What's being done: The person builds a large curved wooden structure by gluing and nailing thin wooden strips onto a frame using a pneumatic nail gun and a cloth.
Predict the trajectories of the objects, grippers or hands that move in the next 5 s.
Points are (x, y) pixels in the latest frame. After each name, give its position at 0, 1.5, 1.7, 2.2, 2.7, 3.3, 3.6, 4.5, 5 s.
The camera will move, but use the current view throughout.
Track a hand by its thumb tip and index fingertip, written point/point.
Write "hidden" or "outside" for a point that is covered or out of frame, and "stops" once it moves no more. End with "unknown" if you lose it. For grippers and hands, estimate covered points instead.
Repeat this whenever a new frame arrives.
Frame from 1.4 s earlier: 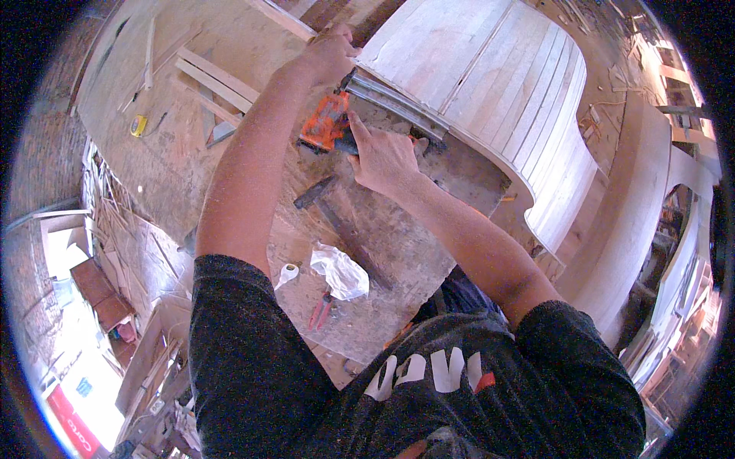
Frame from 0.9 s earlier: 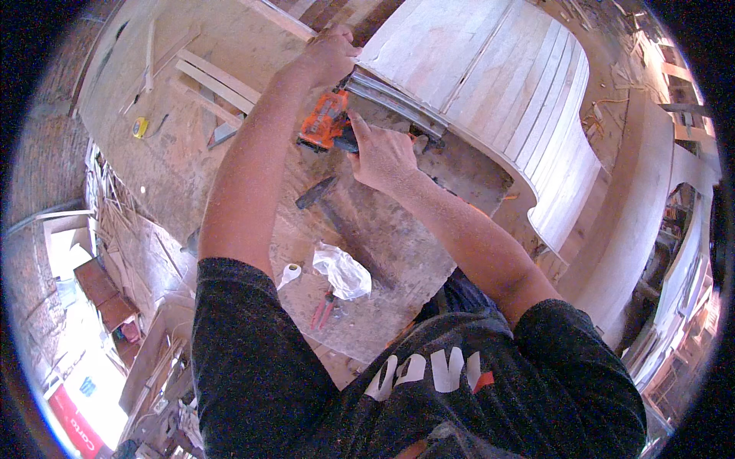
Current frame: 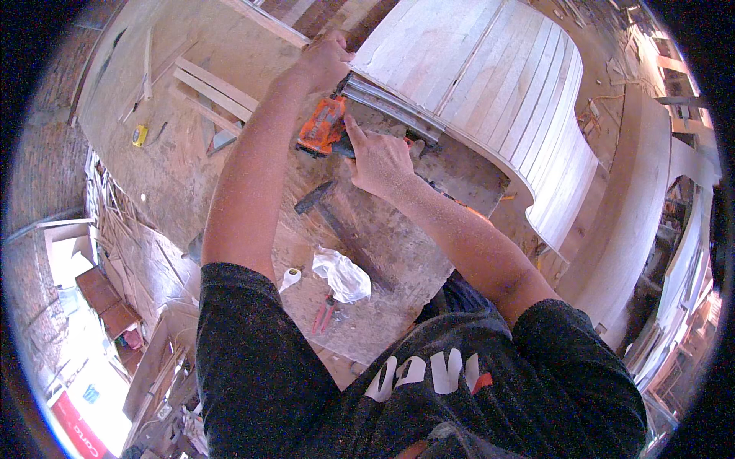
orange pneumatic nail gun: (356, 131) (547, 295) (545, 302) (551, 298) (528, 300) (527, 293) (441, 232) (402, 204) (402, 204)
left hand: (364, 58)/(349, 48) (417, 219)/(414, 187) (426, 246)/(425, 221) (431, 293)/(433, 274) (310, 358)/(296, 347) (307, 358)/(299, 351) (326, 342)/(332, 336) (335, 315)/(339, 314) (332, 308)/(333, 303)
right hand: (356, 160)/(358, 113) (537, 305)/(544, 299) (536, 310)/(540, 308) (539, 304)/(543, 299) (518, 311)/(527, 304) (527, 313)/(533, 289) (444, 256)/(437, 224) (503, 297)/(507, 291) (505, 321)/(509, 318)

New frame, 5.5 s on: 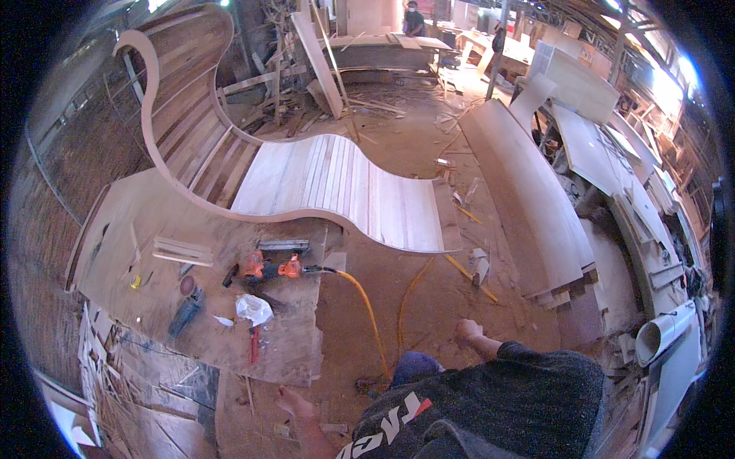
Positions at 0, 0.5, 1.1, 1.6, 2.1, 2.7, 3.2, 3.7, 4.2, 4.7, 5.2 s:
left hand: (281, 385)/(287, 382) (312, 419)/(322, 422) (378, 276)/(382, 259) unknown
right hand: (459, 334)/(461, 333) (501, 367)/(501, 366) (643, 336)/(640, 342) unknown

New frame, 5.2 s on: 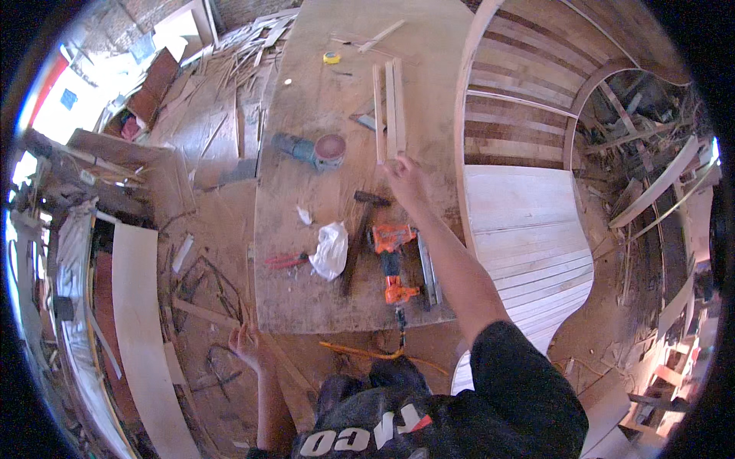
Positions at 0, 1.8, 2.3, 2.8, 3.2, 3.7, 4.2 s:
crumpled white cloth-like glue bag: (330, 250) (330, 250) (347, 242) (330, 304) (303, 357) (311, 374) (312, 377)
thin pale wooden strip: (379, 112) (194, 330) (220, 334) (238, 318) (265, 303) (276, 303) (279, 308)
left hand: (254, 324)/(250, 322) (159, 335)/(166, 325) (191, 330)/(201, 320) (203, 323)/(217, 322) (230, 338)/(241, 337) (243, 351)/(252, 354) (247, 354)/(258, 353)
right hand: (395, 167)/(404, 160) (351, 264)/(359, 261) (347, 232)/(372, 222) (339, 276)/(340, 270) (300, 340)/(303, 329) (306, 363)/(310, 350) (313, 362)/(314, 355)

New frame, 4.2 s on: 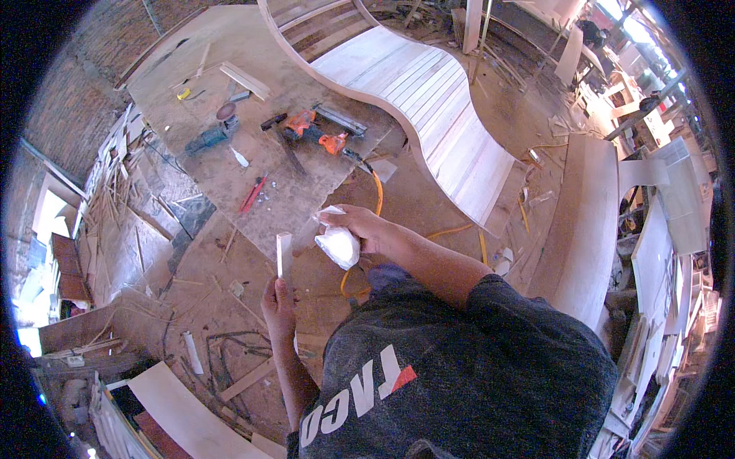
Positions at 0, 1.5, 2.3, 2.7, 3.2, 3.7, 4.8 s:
crumpled white cloth-like glue bag: (338, 241) (326, 227) (274, 249) (285, 239) (294, 238) (286, 240) (240, 247)
thin pale wooden strip: (286, 289) (274, 309) (256, 309) (257, 311) (260, 310) (259, 312) (251, 306)
left hand: (279, 280)/(288, 280) (271, 285)/(279, 282) (258, 298)/(262, 293) (260, 297)/(263, 292) (264, 294)/(265, 288) (264, 292)/(267, 288) (229, 282)/(242, 284)
right hand: (322, 216)/(321, 221) (307, 211)/(306, 194) (258, 258)/(251, 233) (274, 247)/(261, 226) (275, 238)/(268, 223) (272, 246)/(262, 224) (218, 234)/(228, 221)

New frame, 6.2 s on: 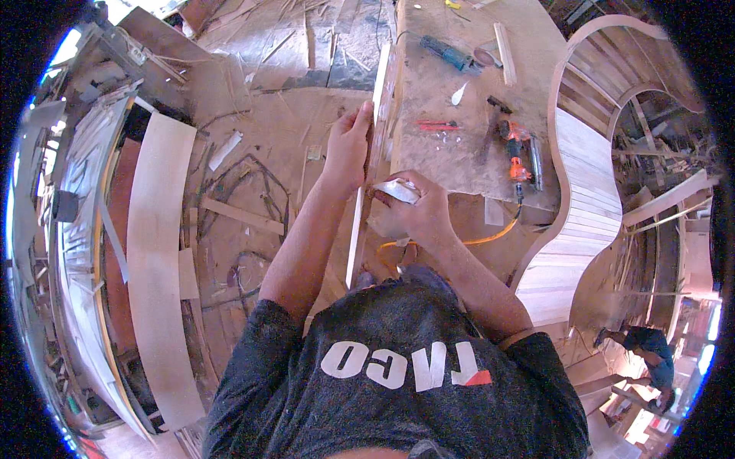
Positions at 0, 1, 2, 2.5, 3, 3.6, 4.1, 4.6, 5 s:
orange pneumatic nail gun: (519, 151) (519, 151) (519, 151) (519, 151) (519, 151) (520, 152) (557, 284) (554, 437) outside
crumpled white cloth-like glue bag: (396, 193) (393, 235) (419, 219) (413, 216) (445, 169) (450, 156) stops
thin pale wooden strip: (370, 166) (343, 135) (302, 156) (310, 161) (286, 175) (256, 235) (325, 165) (423, 155) (494, 164)
left hand: (369, 105)/(383, 118) (306, 66)/(326, 69) (242, 119)/(250, 117) (254, 126)/(262, 124) (267, 147)/(272, 147) (281, 168)/(279, 169) (351, 130)/(345, 129) (454, 123)/(446, 117) (515, 142)/(505, 132)
right hand: (380, 195)/(390, 183) (382, 230)/(386, 218) (412, 202)/(416, 192) (404, 198)/(408, 190) (451, 145)/(457, 146) (504, 164)/(516, 155) (537, 303)/(556, 292) (543, 433)/(549, 442) outside

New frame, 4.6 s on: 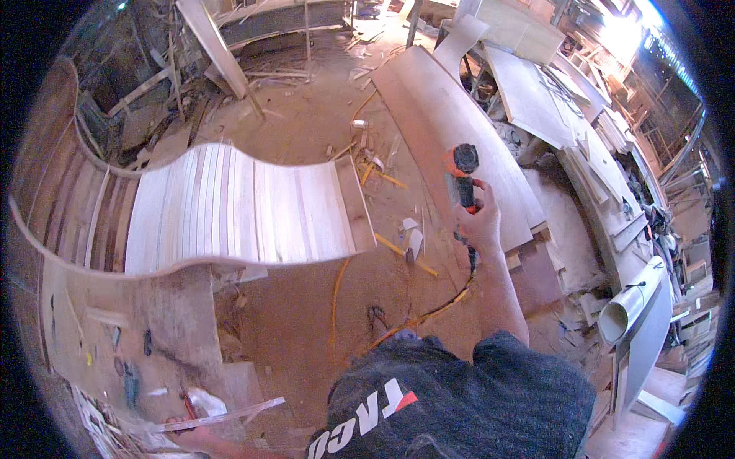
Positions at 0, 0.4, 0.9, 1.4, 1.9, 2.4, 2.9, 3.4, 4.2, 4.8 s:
orange pneumatic nail gun: (464, 184) (515, 117) (499, 141) (438, 160) (398, 141) (368, 126) (361, 146) (341, 144) (310, 141) (315, 146)
thin pale wooden strip: (216, 419) (193, 358) (184, 313) (143, 287) (129, 256) (117, 216) (117, 213) (121, 217) (131, 214) (131, 217)
left hand: (179, 403)/(179, 404) (165, 348)/(163, 354) (161, 333)/(154, 340) (106, 278)/(108, 276) (97, 240)/(92, 243) (99, 186)/(95, 189) (116, 175)/(115, 174) (121, 191)/(119, 190) (132, 202)/(130, 201) (132, 206)/(132, 205)
right hand: (459, 204)/(472, 183) (525, 140)/(528, 114) (509, 163)/(510, 137) (440, 183)/(447, 160) (401, 159)/(404, 141) (367, 145)/(369, 128) (360, 159)/(367, 144) (339, 155)/(345, 140) (314, 152)/(313, 138) (319, 158)/(318, 146)

